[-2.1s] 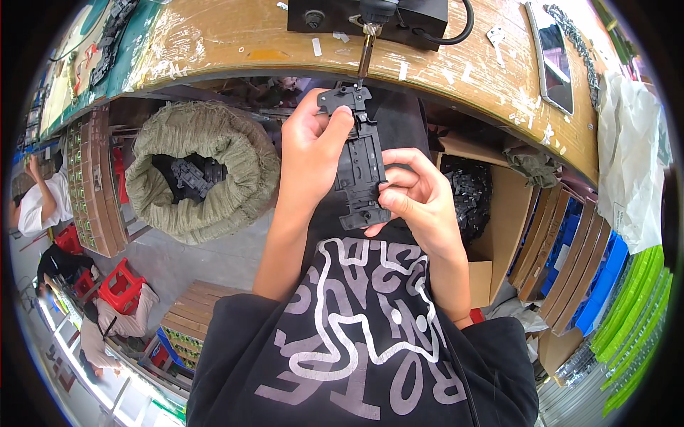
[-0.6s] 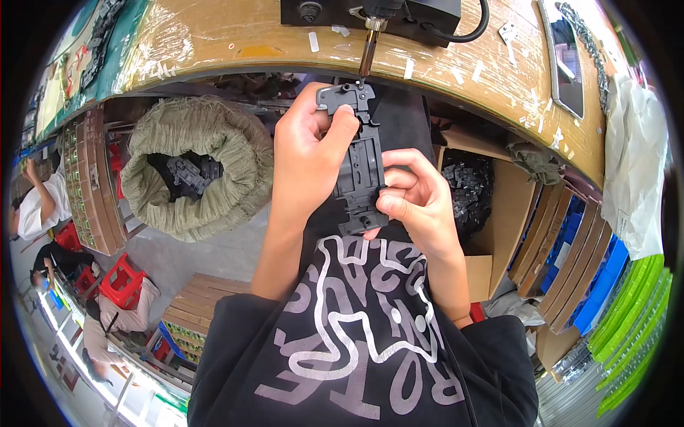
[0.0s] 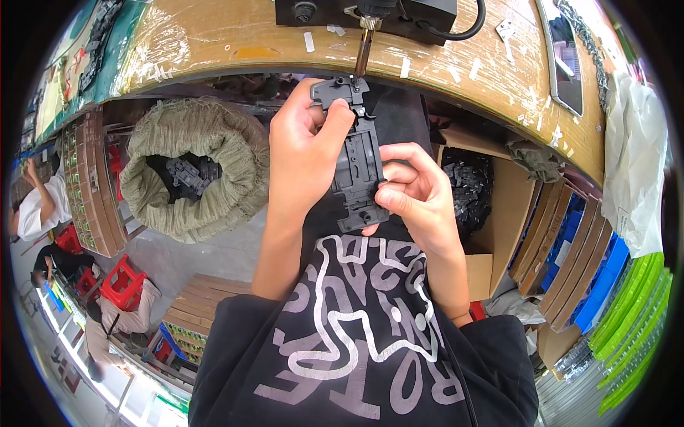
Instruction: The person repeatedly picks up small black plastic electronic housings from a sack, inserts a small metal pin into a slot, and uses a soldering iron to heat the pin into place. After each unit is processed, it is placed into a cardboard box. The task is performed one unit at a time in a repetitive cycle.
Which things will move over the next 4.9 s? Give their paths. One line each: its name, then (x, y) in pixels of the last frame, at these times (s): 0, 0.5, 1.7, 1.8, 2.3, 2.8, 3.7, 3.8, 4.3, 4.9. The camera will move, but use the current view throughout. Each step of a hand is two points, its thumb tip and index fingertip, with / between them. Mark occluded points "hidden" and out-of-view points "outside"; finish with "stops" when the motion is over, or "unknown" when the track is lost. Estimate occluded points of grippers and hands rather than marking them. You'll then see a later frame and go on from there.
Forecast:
black plastic housing: (356, 156) (354, 154) (352, 161) (354, 162) (356, 159) (357, 173) hidden hidden hidden hidden
black plastic housing: hidden hidden hidden hidden hidden hidden hidden hidden (172, 181) (323, 180)
left hand: (345, 102)/(346, 90) (344, 100)/(345, 88) (342, 108)/(342, 99) (345, 109)/(345, 100) (347, 106)/(347, 97) (344, 128)/(354, 113) (199, 164)/(176, 172) (197, 161)/(176, 167) (170, 174)/(163, 174) (337, 192)/(328, 166)

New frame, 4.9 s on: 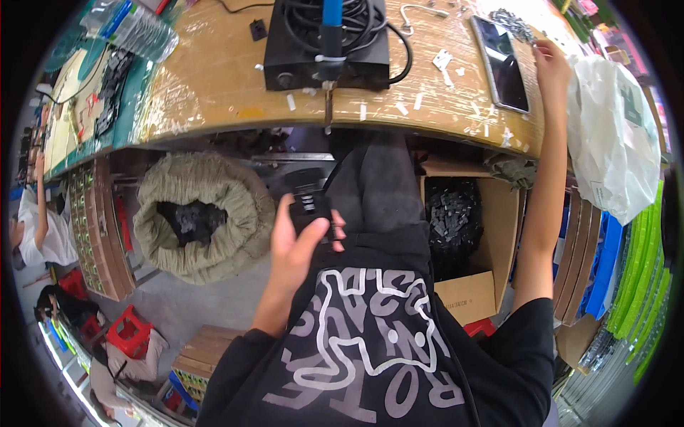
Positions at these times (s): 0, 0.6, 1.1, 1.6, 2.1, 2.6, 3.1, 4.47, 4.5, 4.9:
black plastic housing: (311, 211) (380, 226) (369, 232) (345, 253) (337, 200) (336, 195) (335, 195) (334, 189) stops
small metal pin: hidden (397, 199) (389, 207) (360, 174) (331, 144) (328, 138) (327, 135) (325, 131) stops
left hand: (323, 219)/(315, 200) (387, 241)/(383, 218) (371, 247)/(371, 221) (363, 209)/(379, 217) (324, 159)/(326, 156) (322, 151)/(323, 148) (321, 151)/(322, 148) (321, 146)/(320, 144) stops
right hand: (537, 49)/(536, 44) (406, 200)/(408, 190) (398, 208)/(395, 199) (387, 213)/(379, 207) (356, 211)/(350, 185) (353, 215)/(349, 180) (354, 215)/(349, 180) (352, 208)/(347, 176) stops

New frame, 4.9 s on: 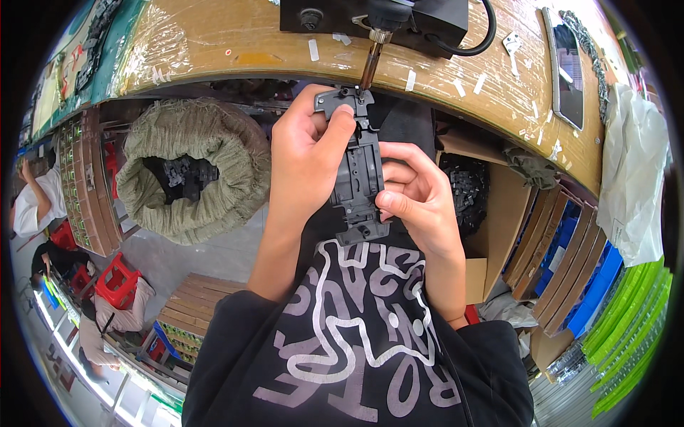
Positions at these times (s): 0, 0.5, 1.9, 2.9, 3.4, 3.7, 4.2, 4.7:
black plastic housing: (358, 165) (356, 166) (422, 154) hidden hidden hidden hidden hidden
black plastic housing: hidden hidden hidden hidden (174, 174) (165, 192) (362, 243) (337, 215)
small metal pin: hidden hidden hidden hidden hidden hidden (447, 212) (434, 222)
left hand: (348, 107)/(348, 103) (347, 106)/(349, 100) (270, 114)/(268, 117) (206, 174)/(183, 167) (152, 166)/(132, 170) (154, 173)/(123, 160) (324, 191)/(401, 167) (275, 196)/(313, 134)
right hand: (379, 195)/(374, 149) (378, 193)/(373, 147) (434, 171)/(431, 150) (604, 87)/(607, 77) (585, 52)/(586, 49) (613, 116)/(614, 105) (449, 220)/(460, 208) (434, 232)/(449, 222)

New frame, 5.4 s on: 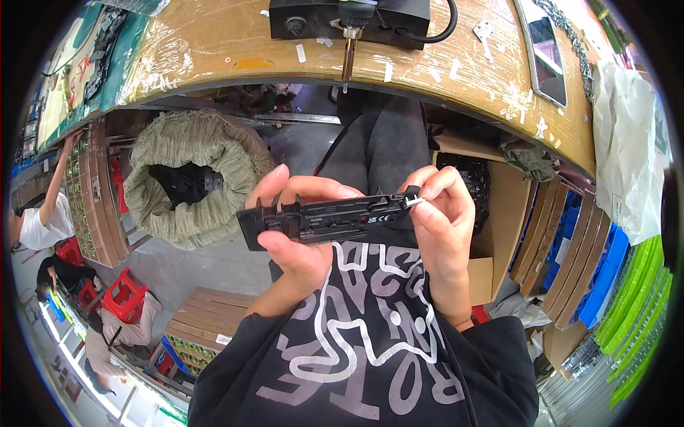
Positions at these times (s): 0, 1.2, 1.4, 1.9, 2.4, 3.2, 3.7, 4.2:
black plastic housing: (329, 219) (351, 251) (342, 248) (340, 180) (344, 163) (344, 160) (344, 159) (344, 154)
small metal pin: (415, 201) (427, 219) (402, 222) (344, 116) (345, 93) (345, 89) stops
left hand: (248, 254)/(271, 161) (386, 214)/(403, 228) (376, 215)/(396, 234) (333, 139)/(333, 123) unknown
right hand: (416, 209)/(428, 196) (433, 221)/(445, 211) (411, 225)/(420, 216) (382, 179)/(383, 148) (367, 199)/(365, 169) (367, 196)/(365, 167) (366, 195)/(364, 163) (365, 189)/(365, 160)

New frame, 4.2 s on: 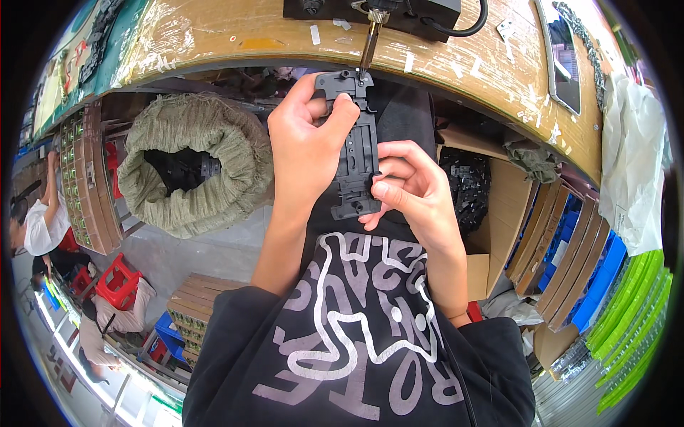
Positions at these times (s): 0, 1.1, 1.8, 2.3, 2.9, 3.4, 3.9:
black plastic housing: (354, 146) (351, 146) (353, 146) (353, 145) (352, 142) (468, 180) hidden
left hand: (348, 96)/(345, 83) (350, 94)/(356, 92) (350, 95)/(355, 93) (348, 93)/(356, 84) (349, 93)/(355, 87) (195, 142)/(197, 145) (192, 149)/(170, 160)

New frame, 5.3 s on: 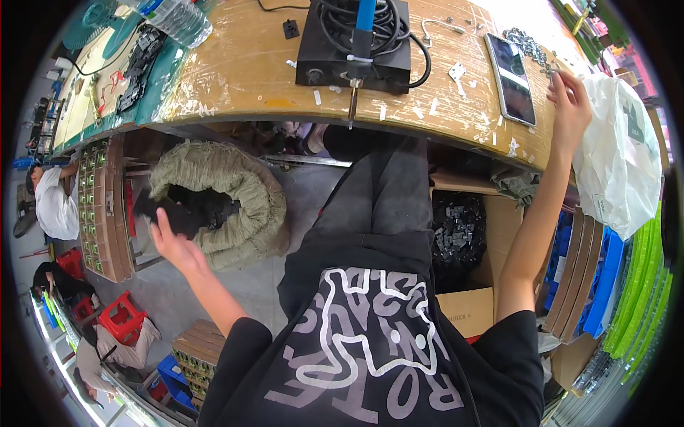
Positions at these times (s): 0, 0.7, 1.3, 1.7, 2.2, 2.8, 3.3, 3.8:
black plastic housing: (168, 213) (360, 233) (347, 207) (347, 216) (350, 229) (336, 240) (341, 217) (341, 214)
small metal pin: hidden (404, 214) (411, 213) (407, 210) (407, 205) (374, 180) (350, 163) (346, 159)
left hand: (161, 211)/(162, 206) (351, 211)/(397, 211) (358, 213)/(323, 169) (367, 231)/(326, 179) (375, 244)/(339, 190) (350, 209)/(379, 227) (348, 189)/(349, 173) (346, 186)/(345, 168)
right hand: (555, 77)/(557, 73) (404, 219)/(417, 209) (411, 220)/(421, 211) (409, 214)/(418, 208) (408, 207)/(415, 199) (389, 217)/(388, 207) (404, 221)/(436, 195) (397, 213)/(418, 196)

